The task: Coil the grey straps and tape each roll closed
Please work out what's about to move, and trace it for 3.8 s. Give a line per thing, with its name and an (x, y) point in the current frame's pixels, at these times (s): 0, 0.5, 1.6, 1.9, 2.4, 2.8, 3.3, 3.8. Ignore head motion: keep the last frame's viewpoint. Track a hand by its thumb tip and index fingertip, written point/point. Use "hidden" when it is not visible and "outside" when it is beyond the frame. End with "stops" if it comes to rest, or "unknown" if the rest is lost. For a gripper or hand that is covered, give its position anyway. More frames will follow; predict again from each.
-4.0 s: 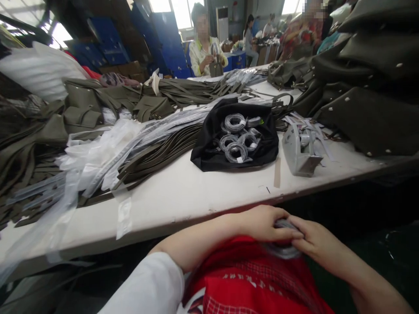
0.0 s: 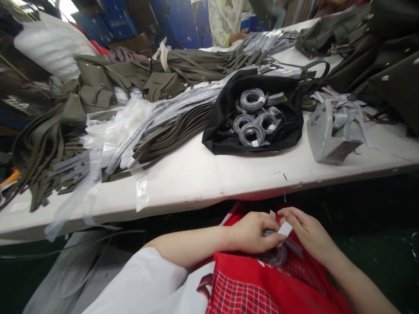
grey strap coil: (275, 249) (272, 245) (274, 222) (274, 213) (279, 203) (285, 189) (284, 190) (283, 187)
white paper strip: (284, 230) (278, 221) (278, 213) (273, 210) (277, 204) (286, 189) (280, 189) (281, 187)
left hand: (286, 239)/(278, 247) (278, 225)/(275, 234) (284, 206)/(281, 210) (282, 205)/(277, 207) (285, 198)/(277, 201) (289, 184)/(286, 183) (277, 179)/(282, 182) (281, 174)/(281, 180)
right hand: (280, 215)/(275, 219) (280, 220)/(274, 224) (295, 223)/(280, 209) (376, 135)/(365, 137) (351, 157)/(340, 166) (307, 192)/(297, 197) (284, 191)/(284, 206) (286, 197)/(279, 202)

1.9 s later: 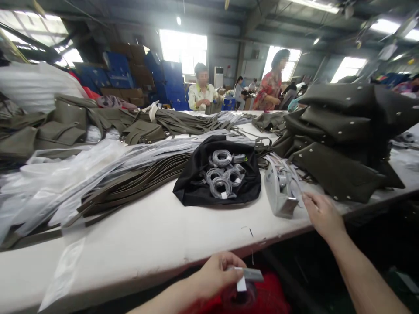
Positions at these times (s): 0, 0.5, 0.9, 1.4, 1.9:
grey strap coil: (242, 286) (247, 271) (251, 251) (250, 253) (248, 249)
white paper strip: (241, 282) (244, 272) (252, 252) (246, 252) (246, 249)
left hand: (249, 274)/(246, 276) (250, 264)/(245, 266) (253, 246)/(252, 243) (242, 239)/(248, 243) (244, 234)/(247, 240)
right hand: (304, 198)/(300, 198) (295, 214)/(292, 222) (266, 257)/(261, 261) (249, 255)/(252, 274) (250, 262)/(246, 270)

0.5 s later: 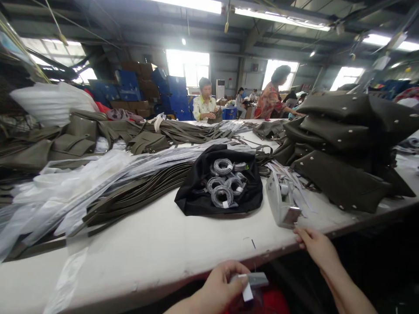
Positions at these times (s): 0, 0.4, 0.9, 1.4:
grey strap coil: (249, 288) (252, 265) (251, 268) (250, 263)
white paper strip: (246, 289) (254, 266) (248, 266) (247, 263)
left hand: (252, 280)/(248, 283) (255, 260)/(254, 256) (243, 252)/(250, 256) (245, 246)/(248, 253)
right hand: (298, 226)/(296, 234) (268, 271)/(263, 277) (250, 269)/(254, 291) (252, 278)/(248, 286)

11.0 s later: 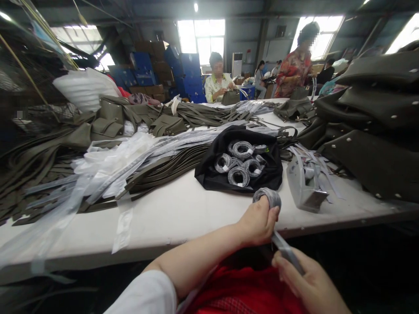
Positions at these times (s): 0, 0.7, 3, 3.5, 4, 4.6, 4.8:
grey strap coil: (267, 203) (283, 239) hidden (262, 305) (258, 306) (257, 311) outside
white paper strip: hidden hidden (334, 185) (289, 250) (289, 307) (277, 295) (279, 290)
left hand: (282, 209)/(278, 213) (288, 235)/(280, 251) unknown
right hand: (275, 256)/(272, 267) (296, 246)/(294, 262) (337, 190)/(340, 194) (312, 254)/(299, 244) (299, 308)/(292, 299) (278, 288)/(276, 263) (279, 284)/(277, 267)

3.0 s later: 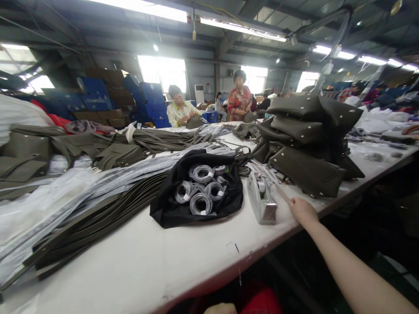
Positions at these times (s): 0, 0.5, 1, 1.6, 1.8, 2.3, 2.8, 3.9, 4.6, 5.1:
grey strap coil: hidden outside outside outside outside outside outside (237, 309) (232, 295) (231, 270)
white paper strip: (283, 195) (252, 284) outside outside outside outside outside (240, 306) (236, 295) (235, 269)
right hand: (286, 199)/(289, 202) (271, 283)/(261, 272) outside outside/(244, 306) outside/(247, 310) outside outside (275, 219)/(272, 213) (273, 225)/(273, 233) (239, 278)/(240, 291)

